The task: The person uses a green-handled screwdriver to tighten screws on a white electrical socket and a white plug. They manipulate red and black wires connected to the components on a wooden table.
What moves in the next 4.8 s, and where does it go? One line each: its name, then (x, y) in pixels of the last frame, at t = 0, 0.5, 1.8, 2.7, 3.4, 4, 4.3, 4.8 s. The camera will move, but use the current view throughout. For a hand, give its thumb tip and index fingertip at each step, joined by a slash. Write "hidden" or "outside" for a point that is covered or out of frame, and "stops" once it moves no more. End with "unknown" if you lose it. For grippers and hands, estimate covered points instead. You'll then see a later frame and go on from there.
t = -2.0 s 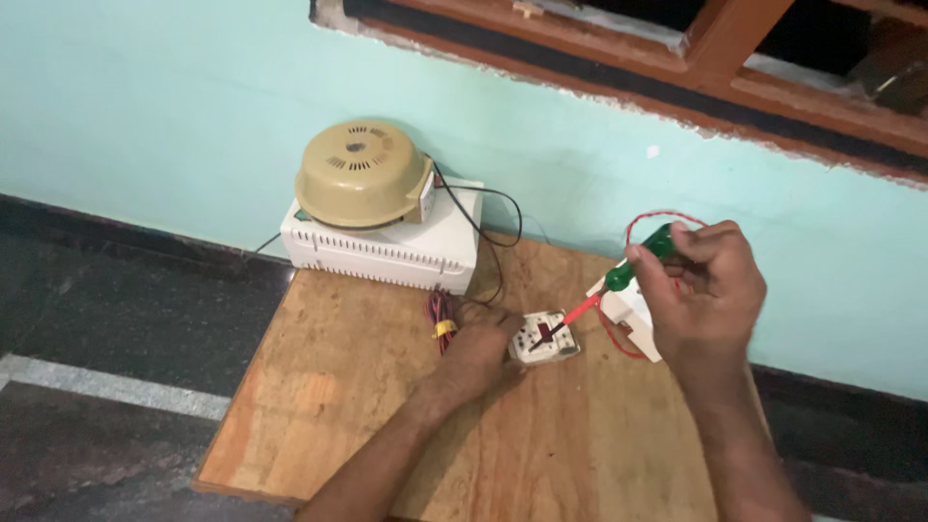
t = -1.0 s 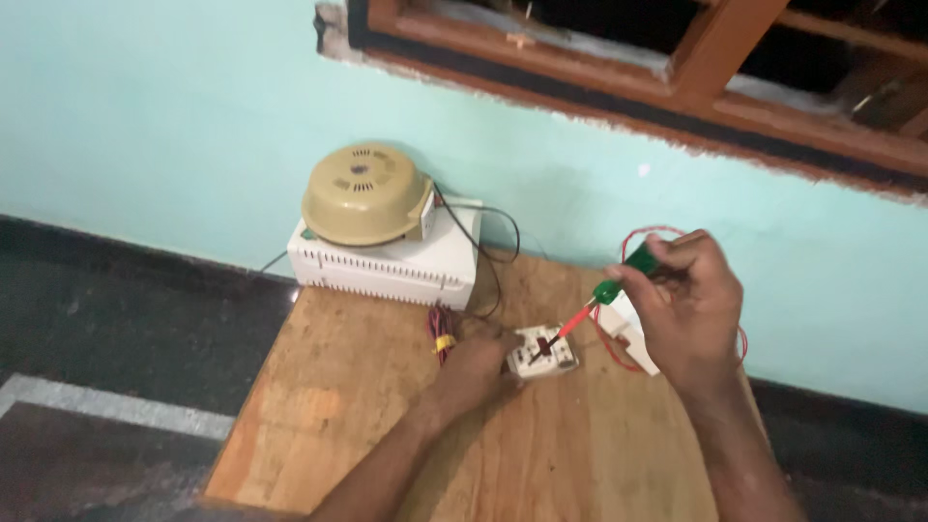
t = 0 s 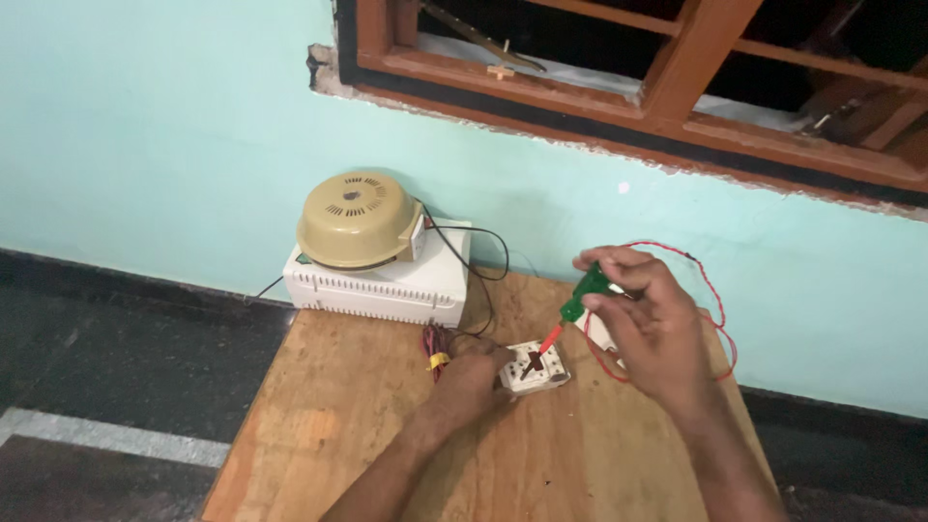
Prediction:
green-handled screwdriver: (568, 315) (586, 314) (530, 282) (531, 278) (520, 276) (505, 278) (506, 282) (521, 275)
left hand: (512, 393)/(514, 353) (515, 400)/(515, 358) (506, 398)/(489, 354) (513, 424)/(513, 378) (512, 425)/(513, 381) (512, 402)/(509, 393) (479, 357)/(481, 350) (524, 422)/(523, 387)
right hand: (592, 306)/(605, 283) (603, 287)/(642, 273) (552, 263)/(569, 236) (558, 262)/(577, 236) (537, 250)/(549, 230) (511, 239)/(529, 232) (510, 246)/(524, 232) (527, 232)/(562, 229)

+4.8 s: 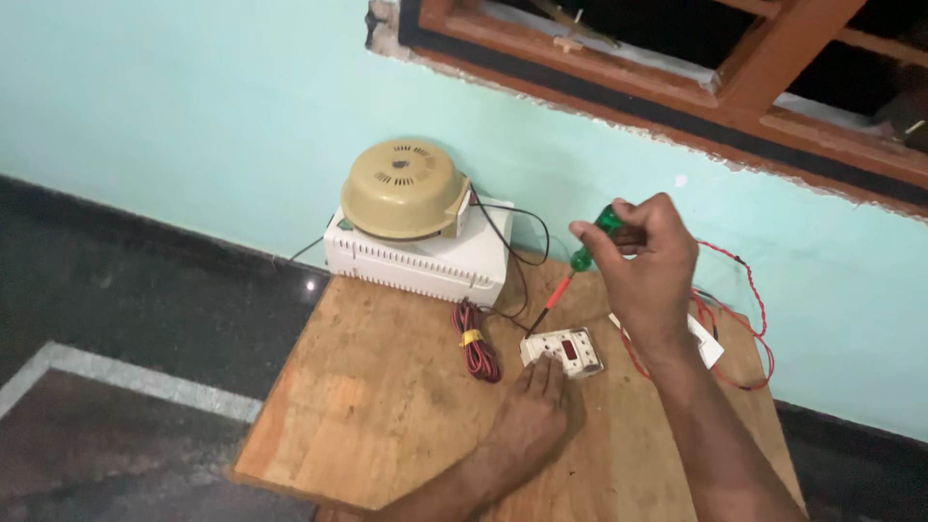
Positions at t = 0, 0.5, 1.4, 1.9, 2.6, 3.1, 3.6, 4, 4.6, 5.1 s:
green-handled screwdriver: (577, 265) (577, 262) (576, 267) (619, 298) (609, 329) (611, 334) (620, 346) (621, 341) (631, 337) (618, 341)
left hand: (554, 414)/(555, 379) (554, 414)/(556, 375) (561, 416)/(560, 391) (565, 357)/(572, 346) (559, 375)/(566, 368) (562, 379)/(568, 376) (547, 402)/(552, 343) (544, 396)/(548, 344) stops
right hand: (589, 222)/(627, 222) (591, 226)/(616, 222) (580, 230)/(614, 223) (652, 279)/(689, 256) (636, 317)/(673, 295) (634, 324)/(673, 301) (644, 344)/(676, 327) (641, 326)/(671, 305) (658, 317)/(700, 311) (646, 336)/(669, 320)

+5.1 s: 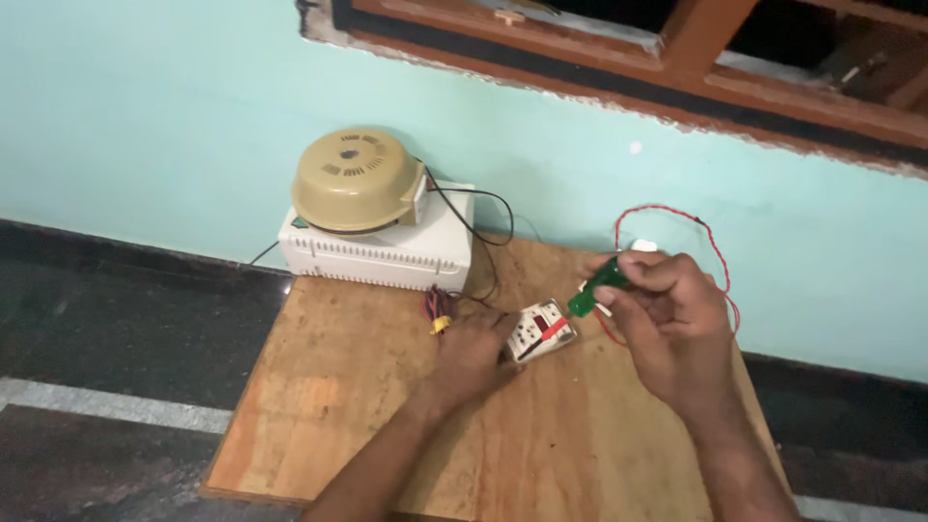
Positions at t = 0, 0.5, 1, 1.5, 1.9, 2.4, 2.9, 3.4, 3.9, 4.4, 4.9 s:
green-handled screwdriver: (577, 307) (566, 303) (578, 311) (615, 289) (620, 290) (621, 290) (611, 299) (609, 288) (610, 288) (600, 300) (598, 286)
white socket box with red switch: (538, 332) (541, 331) (540, 333) (540, 331) (541, 332) (542, 333) (542, 331) (540, 335) (539, 341) (542, 336) (555, 340)
left hand: (517, 369)/(517, 316) (518, 371)/(518, 315) (518, 373)/(517, 318) (528, 369)/(535, 326) (525, 368)/(535, 339) (525, 367)/(534, 340) (524, 366)/(536, 341) (524, 365)/(534, 339) (523, 364)/(535, 338) (524, 370)/(534, 343) (574, 330)/(572, 310)
right hand: (604, 298)/(624, 280) (579, 295)/(610, 280) (586, 289)/(629, 266) (637, 267)/(677, 249) (645, 268)/(688, 252) (647, 263)/(680, 249) (639, 284)/(675, 262) (636, 264)/(664, 252) (636, 269)/(670, 257) (621, 267)/(659, 270) (602, 271)/(640, 247)

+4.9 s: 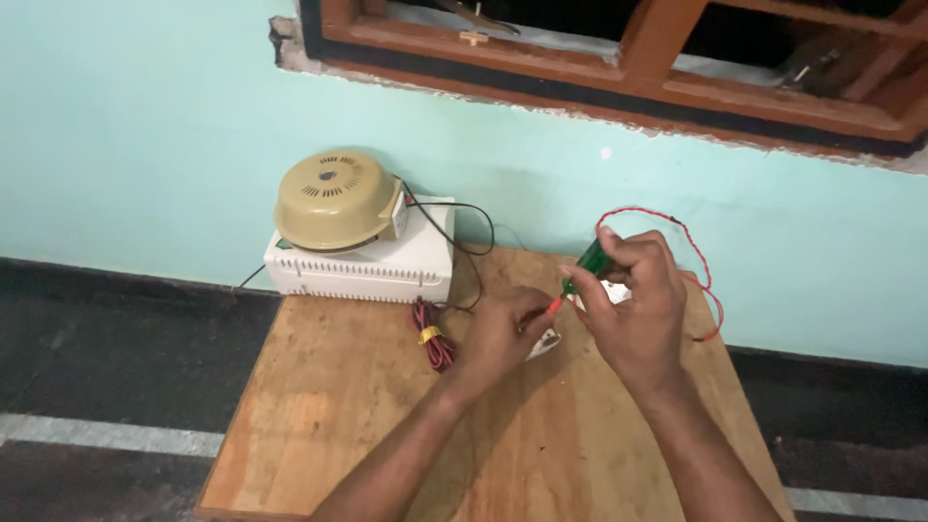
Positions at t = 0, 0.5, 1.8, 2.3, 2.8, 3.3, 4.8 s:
green-handled screwdriver: (571, 284) (552, 279) (572, 281) (561, 283) (575, 267) (574, 226) (572, 230)
left hand: (553, 329)/(551, 309) (545, 310)/(545, 304) (552, 322)/(553, 305) (546, 320)/(549, 321) (536, 321)/(547, 307) (556, 272)/(561, 264) (562, 271)/(561, 270)
right hand: (570, 270)/(603, 244) (554, 297)/(544, 294) (546, 297)/(543, 293) (542, 304)/(532, 293) (553, 290)/(568, 287) (573, 236)/(569, 231) (560, 249)/(554, 244)

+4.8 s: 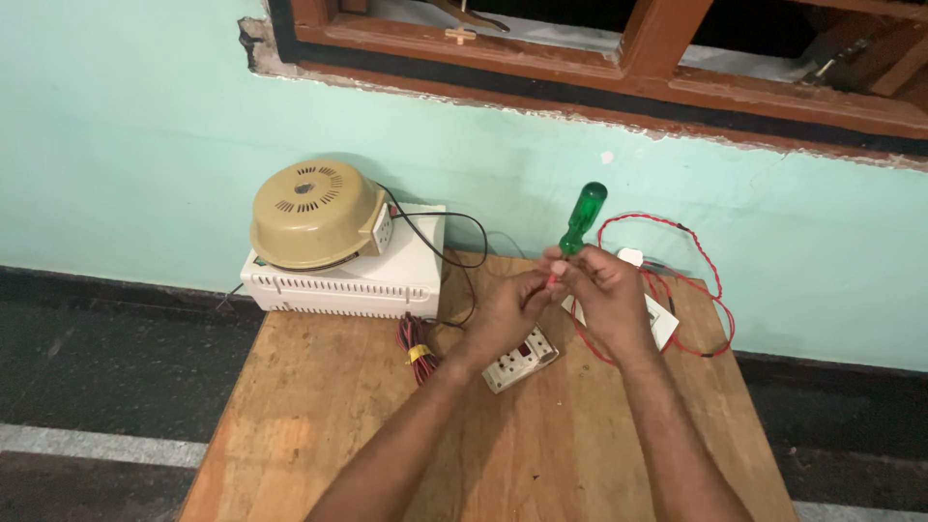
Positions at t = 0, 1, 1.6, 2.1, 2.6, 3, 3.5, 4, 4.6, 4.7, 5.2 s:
green-handled screwdriver: (568, 248) (577, 246) (576, 244) (597, 244) (570, 254) (550, 253) (553, 249) (555, 252) (562, 258) (554, 257) (633, 256)
left hand: (558, 291)/(558, 290) (557, 291)/(560, 284) (557, 290)/(559, 279) (549, 306)/(553, 298) (528, 318)/(532, 309) (530, 316)/(527, 309) (530, 310)/(532, 298) (533, 299)/(534, 293) (536, 303)/(533, 299) (536, 304)/(543, 294) (583, 328)/(586, 317)
right hand: (555, 269)/(549, 263) (558, 264)/(557, 254) (561, 269)/(557, 260) (571, 266)/(571, 257) (547, 275)/(549, 267) (537, 284)/(537, 275) (535, 279)/(542, 278) (537, 286)/(540, 267) (536, 279)/(550, 274) (542, 284)/(538, 278) (609, 273)/(618, 272)

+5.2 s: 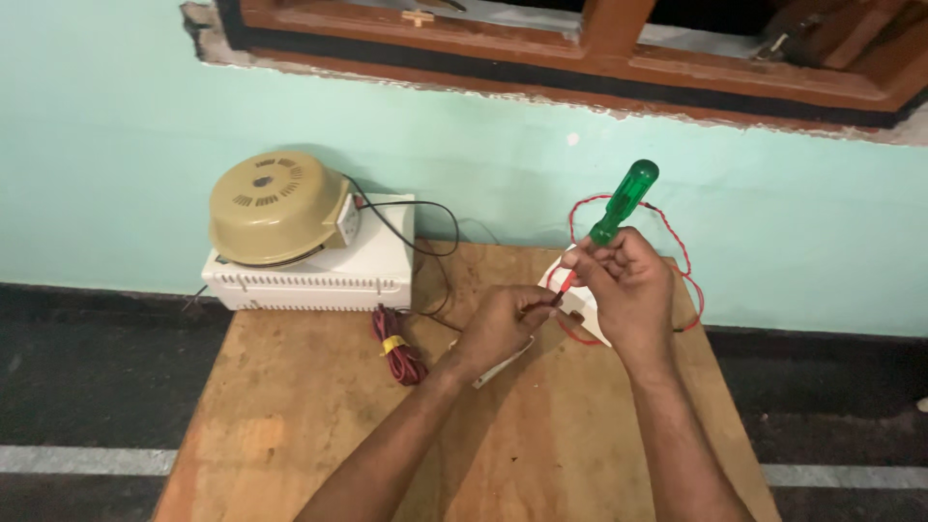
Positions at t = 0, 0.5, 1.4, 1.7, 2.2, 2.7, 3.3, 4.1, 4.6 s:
green-handled screwdriver: (599, 236) (586, 262) (580, 266) (582, 277) (568, 267) (577, 272) (570, 271) (566, 265) (573, 264)
left hand: (554, 310)/(558, 299) (543, 322)/(547, 317) (558, 322)/(555, 312) (559, 321)/(559, 310) (552, 318)/(556, 312) (542, 321)/(547, 313) (544, 318)/(545, 311) (547, 310)/(544, 306) (548, 311)/(548, 302)
right hand: (575, 254)/(584, 252) (564, 276)/(575, 275) (564, 284)/(569, 284) (560, 291)/(570, 289) (553, 295)/(546, 286) (550, 293)/(561, 287) (550, 293)/(544, 279) (551, 288)/(548, 276) (553, 286)/(562, 275)

